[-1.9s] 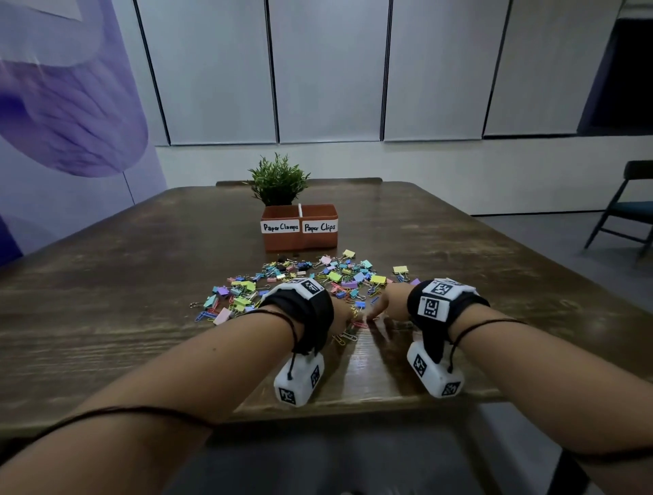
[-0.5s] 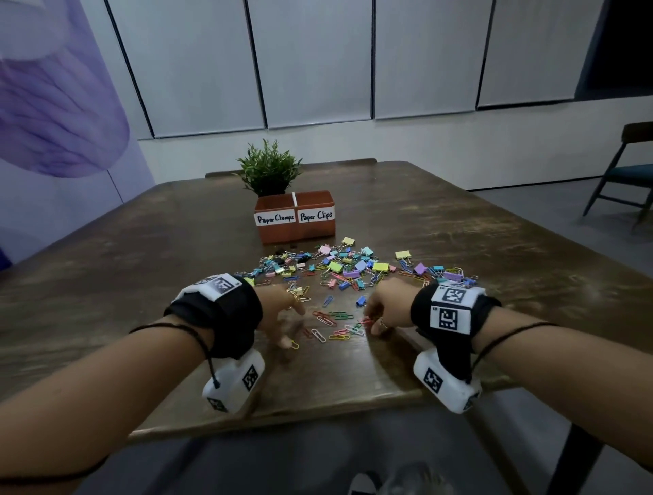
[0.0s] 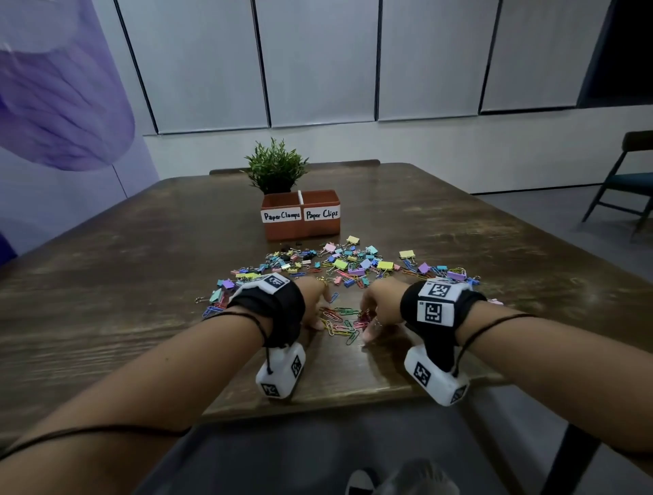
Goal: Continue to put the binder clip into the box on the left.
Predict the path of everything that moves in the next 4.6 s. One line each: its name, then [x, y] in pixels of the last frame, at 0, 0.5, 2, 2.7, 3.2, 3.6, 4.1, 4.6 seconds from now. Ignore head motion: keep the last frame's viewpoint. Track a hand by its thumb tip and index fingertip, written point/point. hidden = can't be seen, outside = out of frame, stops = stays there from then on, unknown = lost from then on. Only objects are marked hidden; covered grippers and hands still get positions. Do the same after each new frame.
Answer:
bunch of colorful paper clips: [343, 322] [343, 311] [321, 174] [317, 202] stops
left hand: [326, 328]/[328, 302] [341, 319]/[331, 304] [321, 184]/[311, 188] [300, 220]/[306, 215] [335, 325]/[319, 319] [316, 288]/[309, 287] [263, 301]/[253, 291] [273, 267]/[269, 282]
right hand: [360, 338]/[359, 309] [353, 311]/[349, 305] [324, 181]/[328, 187] [330, 222]/[323, 218] [358, 332]/[352, 316] [335, 289]/[329, 283] [314, 291]/[287, 277] [300, 294]/[276, 283]

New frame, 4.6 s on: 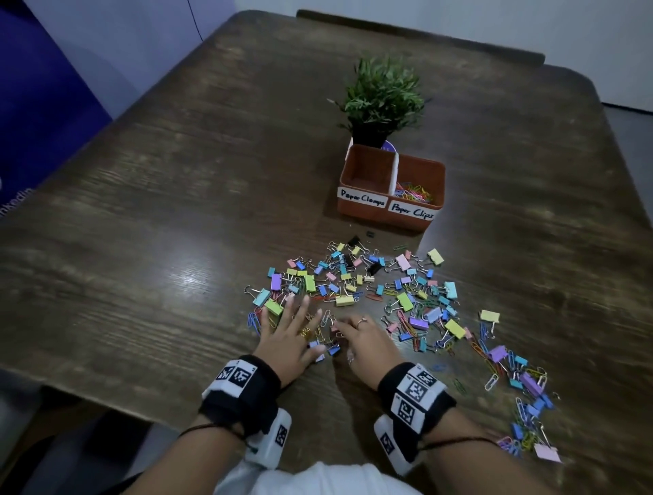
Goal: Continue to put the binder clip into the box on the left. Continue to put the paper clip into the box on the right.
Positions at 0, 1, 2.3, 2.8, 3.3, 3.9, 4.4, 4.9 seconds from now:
handful of mixed paper clips: [326, 327] [291, 324] [292, 319] [441, 191] [419, 185] [421, 191] hidden hidden
small bunch of paper clips: hidden hidden hidden hidden hidden [375, 345] [356, 342] [343, 348]
left hand: [326, 345]/[322, 310] [287, 331]/[286, 313] [271, 317]/[276, 313] [393, 193]/[388, 194] [404, 183]/[409, 172] [362, 342]/[371, 322] [356, 343]/[353, 328] [324, 337]/[326, 312]
right hand: [348, 344]/[328, 315] [316, 327]/[308, 320] [313, 325]/[312, 317] [432, 195]/[432, 190] [426, 186]/[429, 174] [405, 358]/[395, 342] [358, 364]/[360, 323] [350, 349]/[345, 332]

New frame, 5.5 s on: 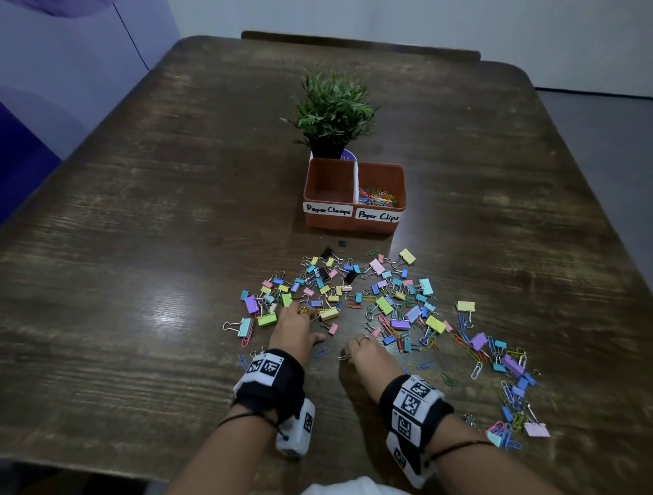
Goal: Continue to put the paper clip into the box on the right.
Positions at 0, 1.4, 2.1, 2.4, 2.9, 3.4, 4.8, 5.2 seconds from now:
lime green binder clip: [384, 305] [384, 305] [384, 305] [384, 305] [358, 307] hidden [353, 311] [353, 311]
small bunch of paper clips: [345, 354] [391, 272] [385, 187] hidden hidden hidden hidden hidden
few red paper clips: hidden hidden hidden hidden [391, 331] [391, 331] [396, 352] [399, 358]
left hand: [327, 328]/[309, 311] [337, 309]/[335, 305] [372, 176]/[375, 169] [362, 227]/[370, 219] [377, 338]/[369, 300] [386, 346]/[377, 309] [390, 349]/[384, 341] [397, 364]/[388, 341]
right hand: [356, 358]/[346, 341] [398, 275]/[389, 273] [383, 197]/[386, 177] [395, 224]/[389, 208] [418, 321]/[415, 290] [422, 336]/[414, 305] [414, 312]/[413, 313] [411, 320]/[403, 310]

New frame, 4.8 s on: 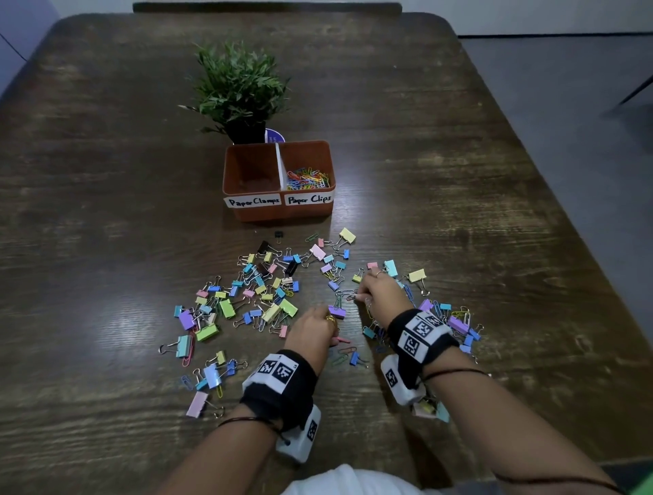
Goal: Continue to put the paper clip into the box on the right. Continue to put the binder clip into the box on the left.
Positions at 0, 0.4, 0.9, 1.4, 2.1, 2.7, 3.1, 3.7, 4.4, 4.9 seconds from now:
few red paper clips: [340, 341] [344, 345] [335, 334] [286, 194] hidden hidden hidden hidden hidden hidden
left hand: [339, 336]/[334, 328] [348, 349]/[338, 326] [333, 331]/[331, 330] [279, 198]/[285, 196] [289, 216]/[294, 209] [276, 236]/[288, 232] [295, 239]/[304, 241] [322, 276]/[344, 262] [301, 273]/[310, 266] [331, 270]/[319, 268]
right hand: [359, 292]/[359, 294] [358, 301]/[350, 292] [370, 311]/[361, 306] [329, 171]/[324, 171] [315, 233]/[310, 231] [332, 245]/[329, 246] [348, 275]/[333, 277] [382, 278]/[362, 275] [367, 277]/[357, 276] [377, 277]/[364, 275]

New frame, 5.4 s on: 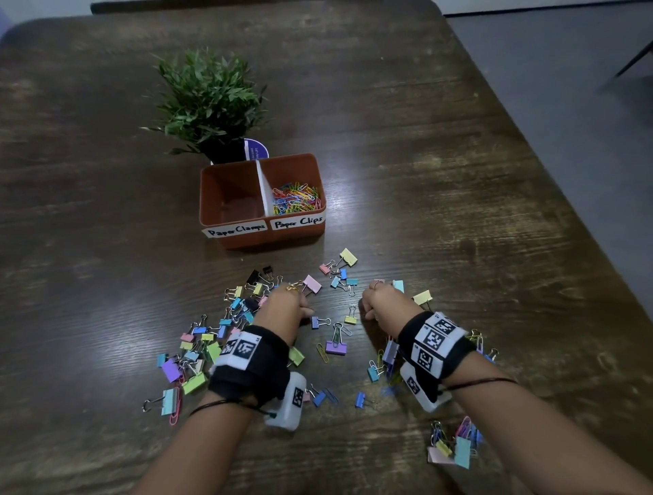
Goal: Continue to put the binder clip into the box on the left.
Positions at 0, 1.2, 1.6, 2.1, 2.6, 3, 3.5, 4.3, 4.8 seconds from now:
purple binder clip: [336, 348] [336, 348] [336, 348] [336, 348] [336, 348] [335, 348] [336, 343] [268, 338] [227, 335]
left hand: [306, 308]/[303, 312] [304, 301]/[288, 308] [296, 321]/[288, 304] [272, 225]/[284, 212] [270, 242]/[275, 219] [311, 359]/[310, 333] [336, 352]/[329, 314] [250, 339]/[244, 325] [295, 340]/[289, 322]
right hand: [372, 313]/[367, 311] [294, 190]/[285, 187] [303, 280]/[299, 276] [299, 309]/[295, 303] [307, 202]/[301, 193] [336, 346]/[342, 332] [342, 340]/[339, 336] [348, 330]/[332, 325] [330, 347]/[323, 331]

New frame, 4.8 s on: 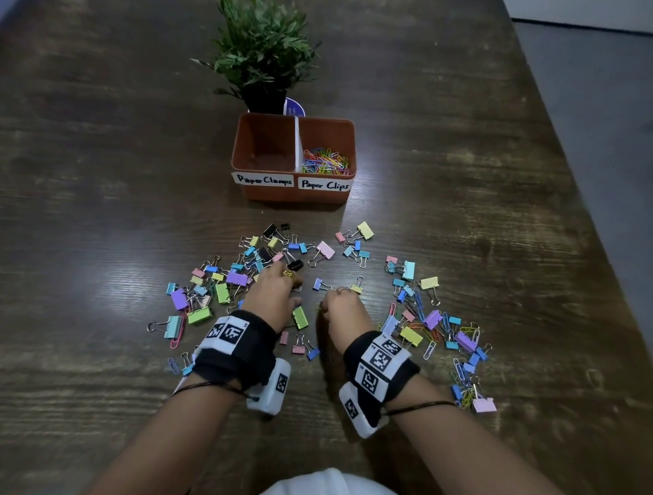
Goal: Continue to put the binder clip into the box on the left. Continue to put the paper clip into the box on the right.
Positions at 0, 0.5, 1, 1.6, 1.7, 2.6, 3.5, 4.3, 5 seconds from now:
large pink binder clip: [325, 249] [325, 249] [307, 245] [310, 245] [310, 245] [310, 245] hidden [325, 251] [328, 252]
large teal binder clip: [408, 269] [408, 269] [346, 250] stops
left hand: [300, 296]/[297, 279] [382, 281]/[407, 257] [327, 285]/[345, 248] [361, 303]/[385, 280] [375, 298]/[385, 285] [389, 314]/[395, 311] [321, 150]/[314, 149] [268, 288]/[272, 254] [232, 313]/[235, 286]
right hand: [332, 309]/[328, 295] [389, 309]/[383, 296] [400, 310]/[393, 303] [434, 299]/[418, 287] [432, 298]/[416, 287] [417, 318]/[413, 307] [338, 158]/[337, 148] [290, 297]/[287, 263] [247, 317]/[229, 290]

